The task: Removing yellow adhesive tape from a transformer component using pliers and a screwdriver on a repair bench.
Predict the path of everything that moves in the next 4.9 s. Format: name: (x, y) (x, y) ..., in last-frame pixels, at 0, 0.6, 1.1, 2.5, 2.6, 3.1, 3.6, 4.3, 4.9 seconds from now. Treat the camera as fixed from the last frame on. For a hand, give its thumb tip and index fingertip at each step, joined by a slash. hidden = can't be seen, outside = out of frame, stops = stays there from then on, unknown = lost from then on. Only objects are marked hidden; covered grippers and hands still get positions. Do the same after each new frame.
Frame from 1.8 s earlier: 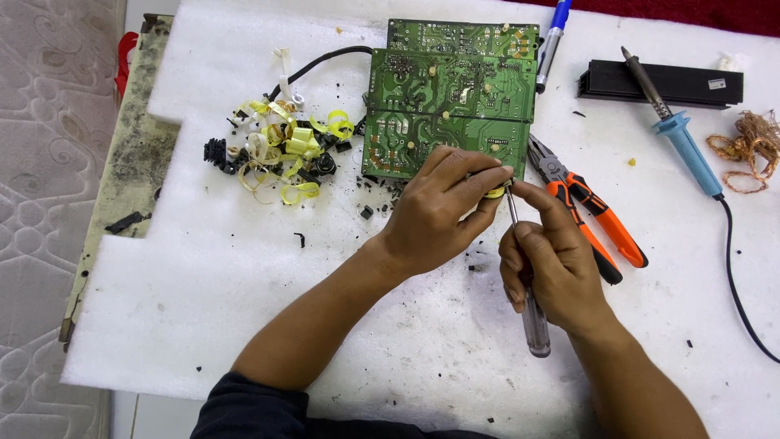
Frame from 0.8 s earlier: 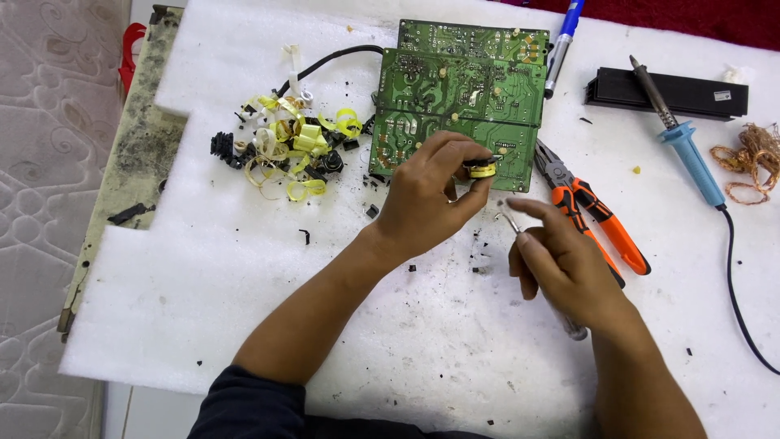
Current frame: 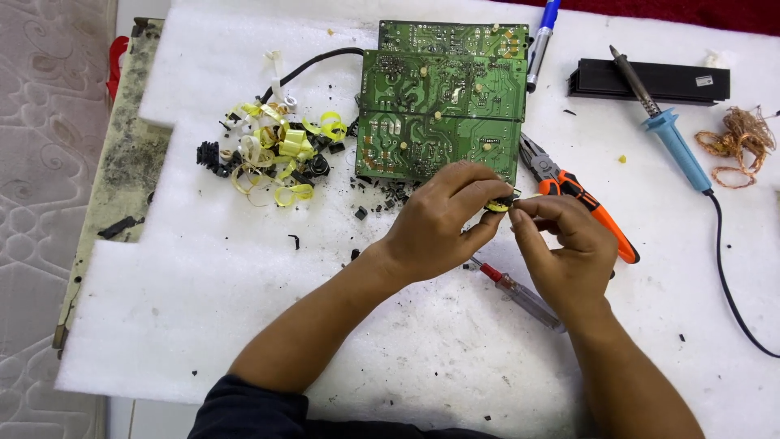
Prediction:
small transformer with yellow tape: (500, 202) (503, 211) (507, 214) (484, 193) (491, 197) (481, 188) (479, 213) (483, 201) (461, 175)
left hand: (500, 208)/(510, 191) (499, 212)/(509, 200) (506, 216)/(514, 199) (482, 197)/(495, 177) (485, 203)/(498, 181) (498, 207)/(499, 175) (503, 233)/(507, 194) (484, 214)/(500, 188) (449, 159)/(475, 159)
right hand: (515, 211)/(521, 205) (512, 207)/(517, 214) (527, 207)/(526, 214) (504, 209)/(512, 190) (511, 204)/(512, 196) (550, 210)/(552, 212) (592, 192)/(587, 204) (641, 200)/(622, 201) (741, 157)/(715, 168)

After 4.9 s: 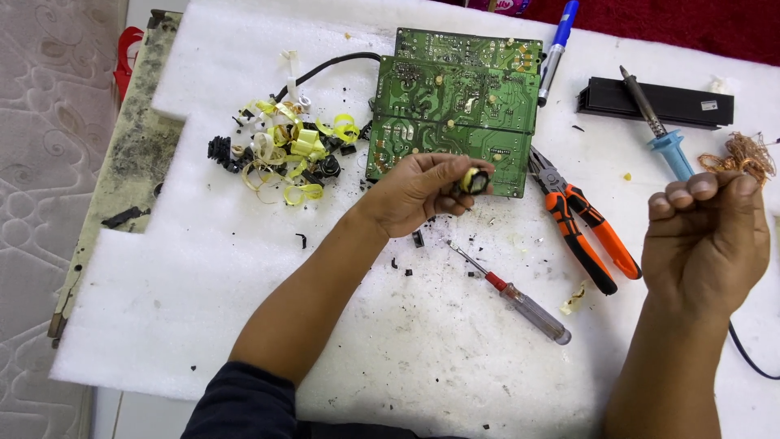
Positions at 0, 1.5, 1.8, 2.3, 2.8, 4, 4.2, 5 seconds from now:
small transformer with yellow tape: (474, 182) (482, 205) (456, 143) (499, 188) (515, 231) (485, 154) (519, 191) (442, 114)
left hand: (464, 166)/(488, 168) (488, 203)/(485, 192) (448, 144)/(458, 135) (501, 205)/(506, 165) (512, 243)/(525, 205) (489, 175)/(482, 134) (515, 206)/(525, 174) (440, 136)/(430, 85)
right hand: (748, 179)/(723, 189) (617, 196)/(612, 190) (599, 199)/(596, 198) (612, 249)/(696, 242) (559, 202)/(551, 203) (577, 200)/(587, 177) (546, 220)/(547, 185) (575, 209)/(573, 196)

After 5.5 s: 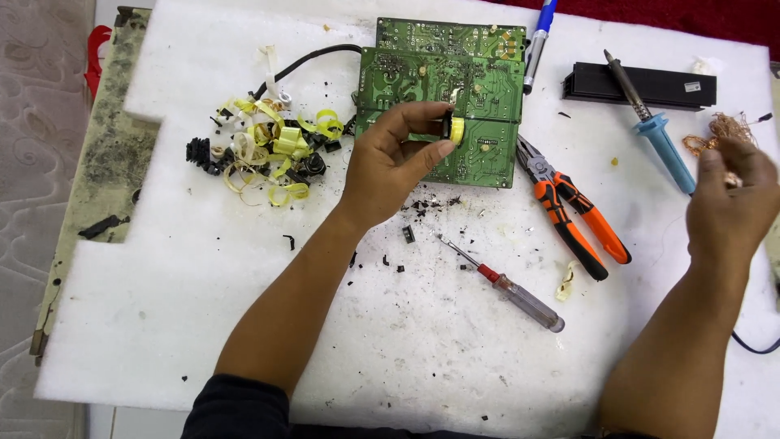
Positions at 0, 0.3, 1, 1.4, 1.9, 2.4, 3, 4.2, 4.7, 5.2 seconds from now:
small transformer with yellow tape: (453, 128) (429, 115) (441, 127) (460, 146) (489, 186) (490, 187) (490, 193) (496, 186) (501, 184) (509, 182)
clear-handled screwdriver with red collar: (506, 287) (506, 287) (506, 287) (491, 265) (522, 255) (526, 281) (533, 283) (534, 284) stops
left hand: (450, 149)/(447, 110) (417, 121)/(417, 100) (427, 123)/(439, 104) (447, 143)/(460, 118) (483, 185)/(495, 156) (485, 198)/(499, 163) (476, 204)/(498, 169) (492, 189)/(505, 163) (495, 195)/(501, 164) (501, 186)/(511, 164)
right hand: (711, 151)/(720, 139) (770, 150)/(759, 149) (490, 260)/(491, 239) (477, 265)/(476, 253) (518, 232)/(514, 183) (511, 234)/(505, 183) (516, 236)/(505, 196) (520, 232)/(509, 191) (526, 227)/(516, 190) (530, 223)/(521, 179)

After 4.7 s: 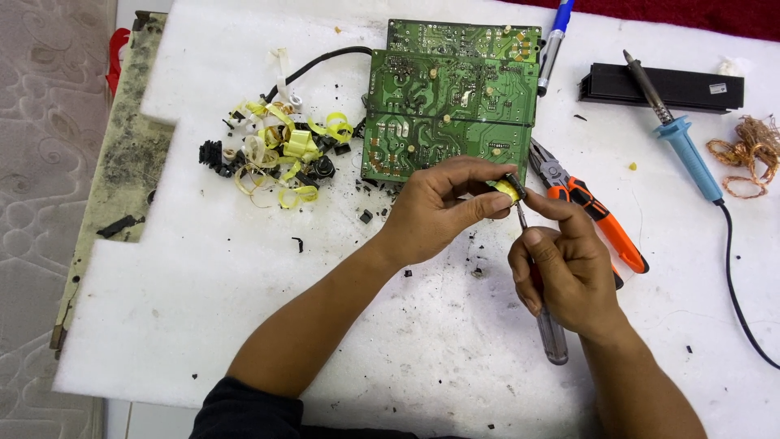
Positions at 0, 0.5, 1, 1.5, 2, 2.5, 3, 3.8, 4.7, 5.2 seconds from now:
right hand: (535, 234)/(525, 195) (539, 230)/(530, 185) (538, 236)/(527, 192) (537, 234)/(537, 193) (539, 234)/(530, 188) (543, 230)/(538, 188) (541, 232)/(535, 180) (541, 236)/(536, 192) (543, 228)/(542, 191) (541, 232)/(536, 185)

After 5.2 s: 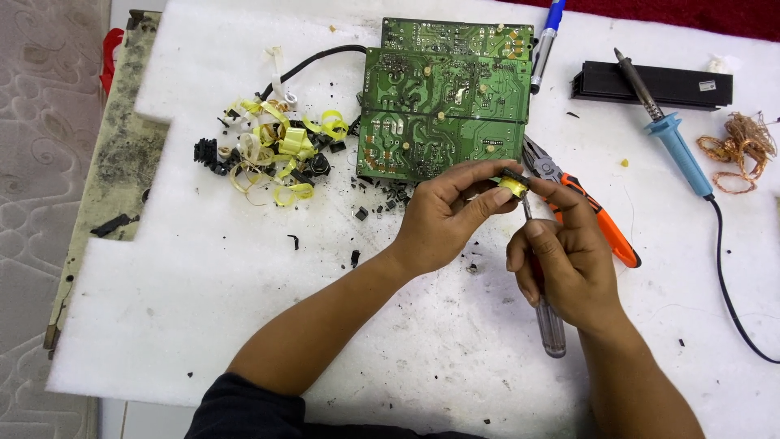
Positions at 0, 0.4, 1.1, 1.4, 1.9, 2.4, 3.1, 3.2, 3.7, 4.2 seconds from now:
clear-handled screwdriver with red collar: (541, 283) (542, 279) (540, 274) (532, 270) (540, 278) (538, 279) (536, 280) (536, 280) (539, 290) (539, 291)
left hand: (504, 188)/(512, 163) (499, 195)/(507, 168) (504, 195)/(508, 167) (504, 193)/(502, 166) (499, 185)/(503, 162) (501, 191)/(501, 163) (505, 200)/(501, 175) (506, 199)/(501, 175) (497, 186)/(507, 164) (498, 194)/(508, 165)
right hand: (535, 227)/(530, 181) (532, 228)/(526, 188) (534, 223)/(528, 184) (529, 223)/(528, 189) (531, 227)/(528, 185) (527, 226)/(527, 188) (526, 227)/(524, 201) (530, 228)/(527, 202) (527, 230)/(520, 183) (528, 230)/(519, 191)

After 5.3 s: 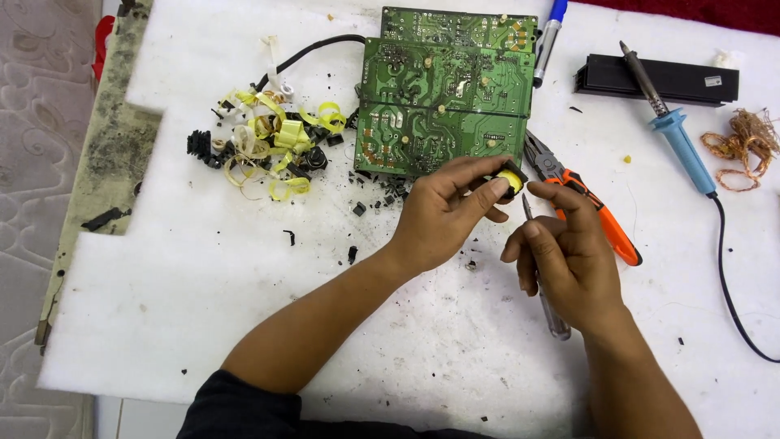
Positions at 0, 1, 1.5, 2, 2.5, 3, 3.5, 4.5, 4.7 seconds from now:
small transformer with yellow tape: (511, 179) (505, 185) (502, 194) (497, 205) (499, 195) (497, 197) (510, 200) (488, 176) (491, 178)
clear-handled screwdriver with red collar: (542, 272) (537, 277) (543, 269) (539, 262) (550, 258) (536, 233) (569, 255) (586, 254) (590, 254)
left hand: (499, 183)/(504, 158) (504, 194)/(501, 166) (510, 204)/(507, 171) (506, 217)/(505, 190) (509, 213)/(506, 186) (496, 196)/(493, 184) (515, 218)/(512, 188) (492, 193)/(500, 158) (495, 196)/(510, 163)
right hand: (534, 227)/(532, 186) (521, 226)/(523, 199) (533, 223)/(530, 198) (535, 228)/(532, 204) (555, 226)/(556, 205) (540, 240)/(539, 225) (588, 218)/(592, 205) (531, 222)/(537, 200) (616, 234)/(588, 256)

